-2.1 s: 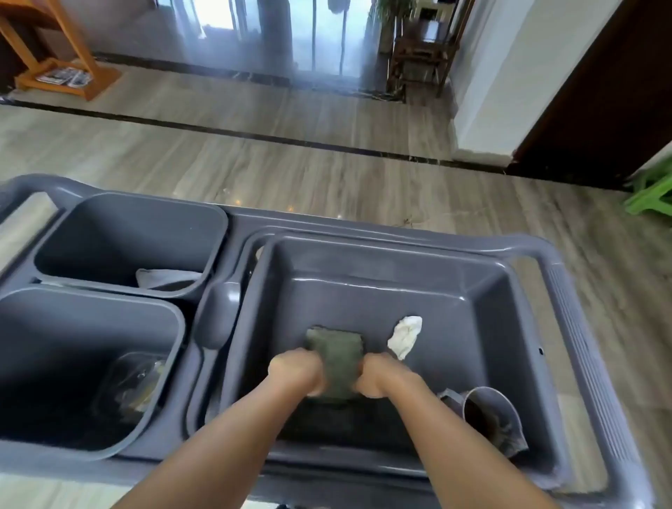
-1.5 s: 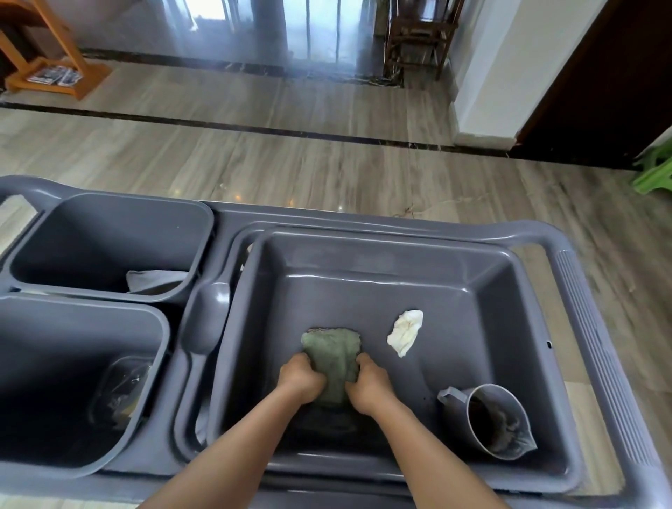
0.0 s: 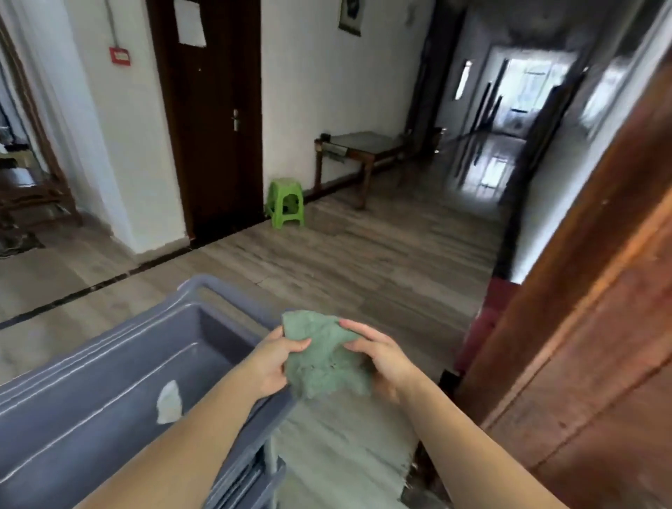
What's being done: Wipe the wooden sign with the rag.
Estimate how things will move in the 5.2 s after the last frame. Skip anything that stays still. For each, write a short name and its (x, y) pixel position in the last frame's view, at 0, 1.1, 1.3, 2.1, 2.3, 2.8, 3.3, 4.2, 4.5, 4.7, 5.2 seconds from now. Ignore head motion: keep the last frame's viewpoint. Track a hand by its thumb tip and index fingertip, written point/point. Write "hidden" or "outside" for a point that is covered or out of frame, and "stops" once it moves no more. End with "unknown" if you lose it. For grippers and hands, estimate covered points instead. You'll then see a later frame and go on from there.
green cloth rag: (326, 355) outside outside outside outside hidden hidden outside outside outside outside
left hand: (312, 342)/(316, 327) outside outside unknown
right hand: (341, 352)/(334, 327) outside unknown

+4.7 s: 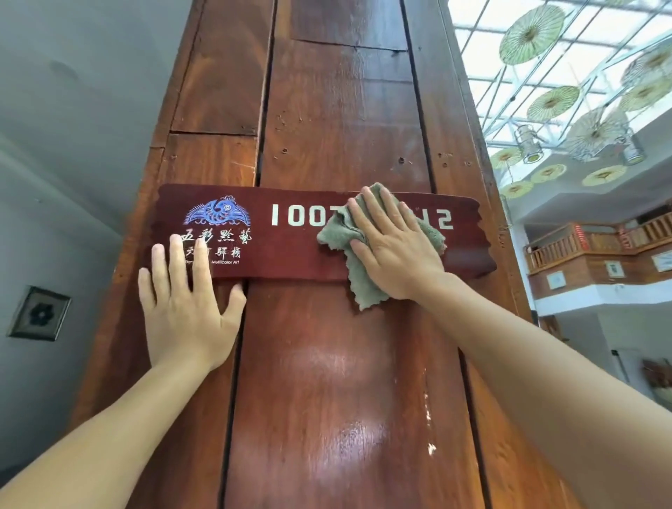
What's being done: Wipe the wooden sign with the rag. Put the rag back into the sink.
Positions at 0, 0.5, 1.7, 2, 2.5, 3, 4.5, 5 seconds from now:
green cloth rag: (378, 245) (338, 230) (223, 227) (232, 258) (190, 243) (264, 271) hidden hidden
left hand: (232, 287)/(192, 246) (216, 316)/(187, 271) (215, 350)/(187, 307) (213, 349)/(185, 302) (215, 364)/(188, 317) (194, 428)/(168, 368) unknown
right hand: (355, 237)/(356, 197) (313, 220)/(321, 185) (186, 218)/(200, 181) (214, 282)/(182, 248) (134, 246)/(151, 201) (259, 292)/(226, 246) unknown

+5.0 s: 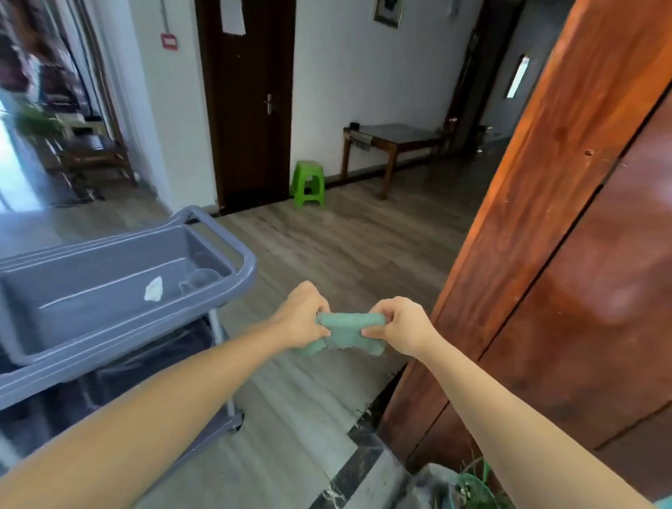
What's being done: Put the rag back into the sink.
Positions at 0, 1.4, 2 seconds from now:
green cloth rag: (346, 332) (103, 294) (118, 325)
left hand: (332, 338)/(330, 325) (79, 298)/(78, 299) (90, 331)/(87, 338)
right hand: (363, 335)/(369, 326) (121, 279)/(124, 281) (136, 312)/(132, 311)

